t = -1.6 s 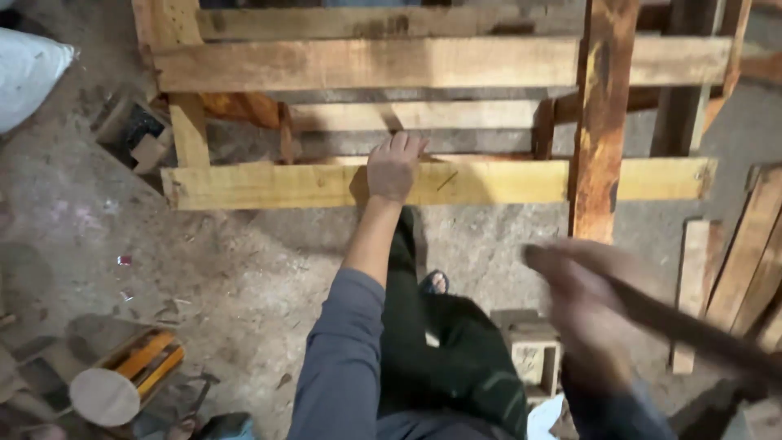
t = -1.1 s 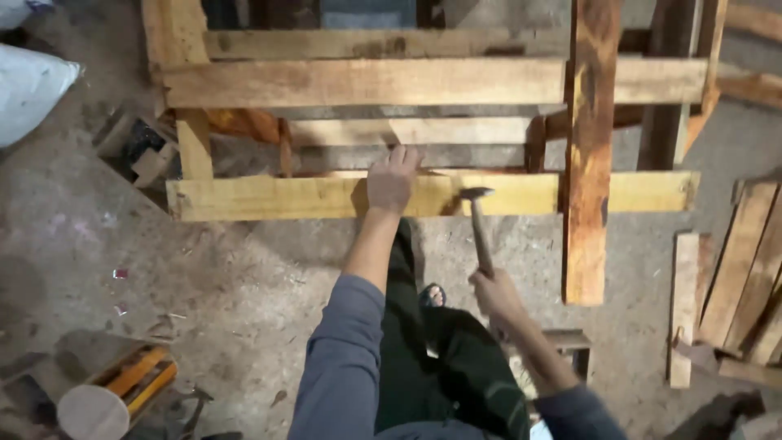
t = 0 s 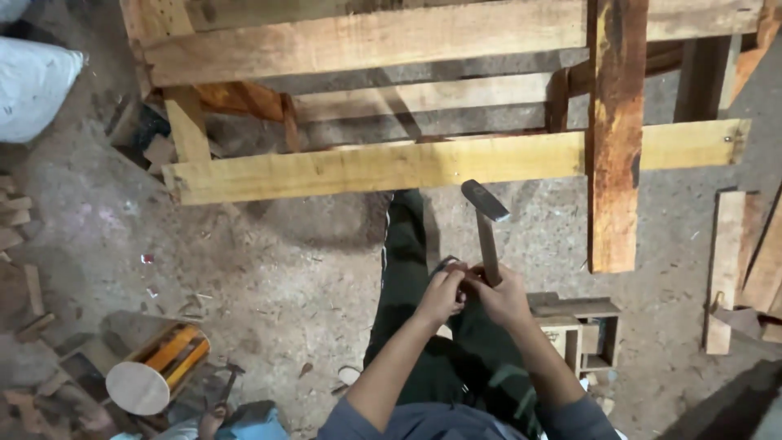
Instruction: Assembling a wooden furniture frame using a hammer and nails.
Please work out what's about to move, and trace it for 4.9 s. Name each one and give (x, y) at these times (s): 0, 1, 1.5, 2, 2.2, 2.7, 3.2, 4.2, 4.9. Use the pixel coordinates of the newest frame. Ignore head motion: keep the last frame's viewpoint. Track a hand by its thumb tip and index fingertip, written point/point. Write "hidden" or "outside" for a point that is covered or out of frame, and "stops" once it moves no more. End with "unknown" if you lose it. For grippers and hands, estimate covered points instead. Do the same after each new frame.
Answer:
hammer with wooden handle: (486, 236) (503, 205) (506, 210) (508, 208) (634, 198) (715, 342) (492, 219) (485, 247) (509, 133)
left hand: (460, 271)/(472, 281) (453, 166)/(453, 161) (453, 170)/(454, 164) (430, 121)/(418, 126) (431, 119)/(415, 127) (422, 116)/(409, 121) (416, 110)/(406, 115) (463, 239)/(463, 240) (434, 219)/(437, 228)
right hand: (469, 277)/(470, 274) (492, 251)/(495, 259) (493, 256)/(499, 263) (502, 255)/(506, 268) (515, 259)/(515, 271) (524, 252)/(521, 254) (503, 248)/(502, 241) (471, 293)/(474, 282) (465, 210)/(464, 210)

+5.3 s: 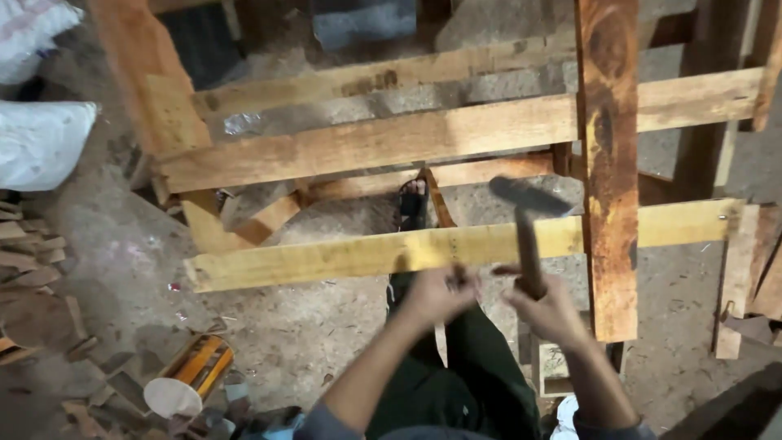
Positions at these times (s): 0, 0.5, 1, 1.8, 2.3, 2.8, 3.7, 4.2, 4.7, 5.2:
hammer with wooden handle: (528, 241) (533, 202) (481, 192) (703, 183) (702, 180) (699, 154) stops
dark-stained orange wooden plank: (610, 153) (610, 153) (610, 153) (610, 153) (610, 153) (610, 153) (676, 217) (621, 306) (485, 185) (450, 152)
bunch of dark nails: hidden hidden hidden hidden (438, 321) (419, 339) (475, 354) hidden hidden hidden
steel nail: hidden (436, 142) (438, 144) (456, 135) stops
left hand: (474, 287)/(473, 280) (434, 141)/(435, 133) (437, 144)/(439, 134) (383, 161)/(394, 163) (426, 284)/(436, 309) (409, 303)/(417, 328) (475, 316)/(475, 342) (438, 309)/(438, 331) (521, 285)/(487, 250) (452, 144)/(444, 148)
right hand: (505, 294)/(499, 280) (508, 244)/(510, 247) (478, 232)/(488, 240) (661, 231)/(667, 238) (725, 220)/(736, 219) (659, 258)/(710, 246) outside/(677, 383) outside/(726, 398) (496, 175)/(478, 195) (455, 131)/(440, 144)

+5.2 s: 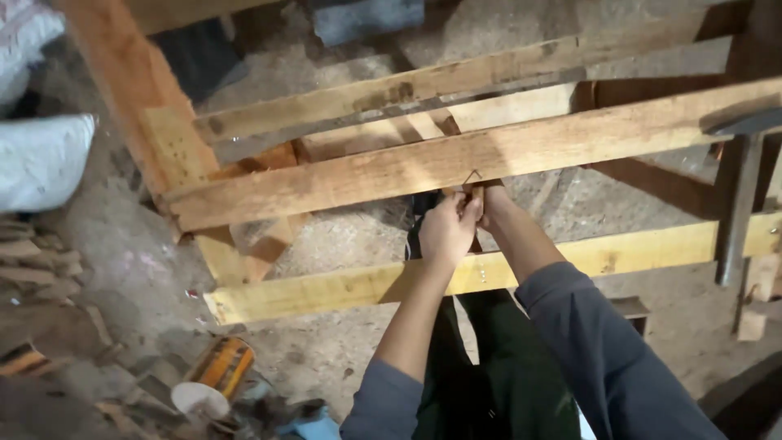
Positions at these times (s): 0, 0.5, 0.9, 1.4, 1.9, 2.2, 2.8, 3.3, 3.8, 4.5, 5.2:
dark-stained orange wooden plank: (470, 177) (477, 162) (479, 125) (478, 122) (479, 116) (475, 133) (467, 115) (465, 128) (464, 129) (463, 153) (464, 140)
left hand: (477, 200)/(468, 198) (496, 110)/(477, 107) (511, 133)/(486, 128) (504, 124)/(485, 120) (505, 117)/(487, 116) (485, 108)/(478, 99) (492, 114)/(476, 91) (486, 116)/(475, 90) (478, 135)/(474, 115) (483, 114)/(484, 106) (485, 105)/(486, 102)
right hand: (476, 161)/(460, 174) (482, 155)/(473, 163) (477, 128)/(465, 125) (496, 118)/(475, 108) (482, 118)/(465, 115) (489, 143)/(467, 142) (469, 135)/(455, 148) (466, 145)/(454, 157) (464, 147)/(452, 157) (462, 168)/(450, 167) (463, 152)/(451, 156)

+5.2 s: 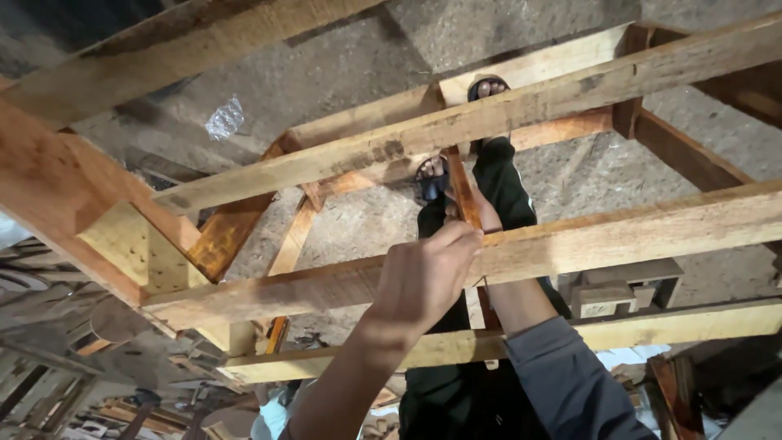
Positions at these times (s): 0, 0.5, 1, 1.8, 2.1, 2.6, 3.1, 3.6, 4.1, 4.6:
hammer with wooden handle: outside outside outside outside outside outside outside outside outside (752, 268)
dark-stained orange wooden plank: (464, 198) (465, 201) (466, 201) (459, 204) (457, 198) (426, 222) hidden hidden hidden hidden
left hand: (477, 252)/(480, 241) (479, 254)/(478, 248) (478, 253)/(478, 244) (468, 246)/(467, 238) (462, 240)/(464, 229) (441, 249)/(440, 238) (443, 256)/(446, 232) (439, 249)/(420, 240) (378, 223)/(363, 225) (364, 223)/(351, 228)
right hand: (470, 183)/(454, 186) (472, 186)/(457, 186) (470, 185)/(457, 184) (474, 202)/(446, 204) (472, 214)/(452, 205) (468, 266)/(492, 241) (460, 258)/(449, 253) (463, 292)/(464, 277) (469, 293)/(461, 261) (716, 300)/(719, 309)

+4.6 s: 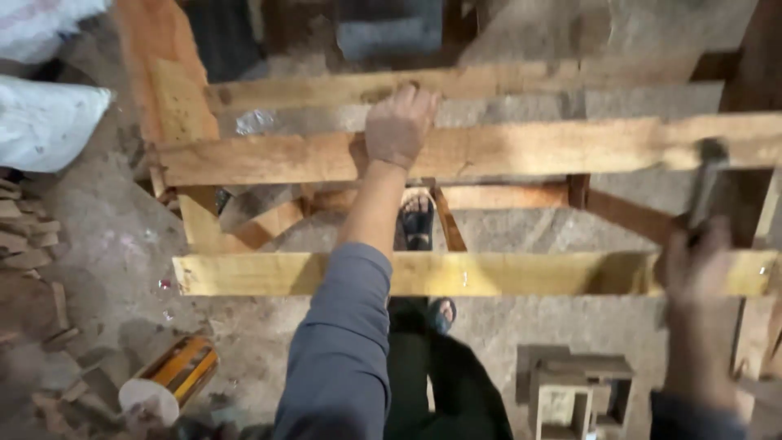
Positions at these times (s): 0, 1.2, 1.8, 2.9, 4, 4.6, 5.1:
hammer with wooden handle: (701, 198) (702, 362) (546, 215) (521, 257) (516, 210) (517, 218) (516, 217)
steel nail: hidden hidden hidden (480, 274) (462, 159) (466, 163) (459, 160)
left hand: (436, 97)/(422, 106) (432, 101)/(422, 108) (430, 102)/(422, 104) (476, 268)/(485, 281) (463, 163)/(464, 157) (467, 162)/(467, 156) (429, 113)/(425, 110)
right hand: (683, 237)/(687, 244) (561, 269)/(544, 278) (513, 244)/(513, 255) (487, 278)/(486, 270) (503, 262)/(507, 270) (506, 263)/(510, 268) (500, 267)/(503, 271)

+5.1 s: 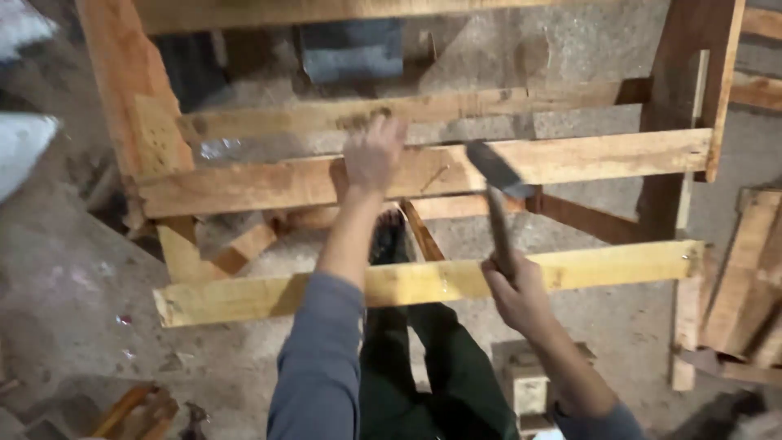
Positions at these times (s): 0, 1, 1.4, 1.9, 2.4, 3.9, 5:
hammer with wooden handle: (499, 220) (502, 201) (488, 245) (524, 246) (523, 252) (521, 197) (491, 188)
bunch of dark nails: hidden hidden hidden (423, 242) (446, 244) hidden hidden
left hand: (410, 130)/(406, 127) (408, 125)/(402, 128) (409, 122)/(402, 120) (399, 224)/(417, 223) (437, 223)/(447, 225) (442, 144)/(436, 143) (450, 151)/(443, 145)
right hand: (485, 268)/(488, 273) (491, 260)/(490, 256) (488, 286)/(486, 295) (509, 296)/(510, 301) (506, 302)/(509, 310) (502, 247)/(502, 250) (481, 234)/(486, 245)

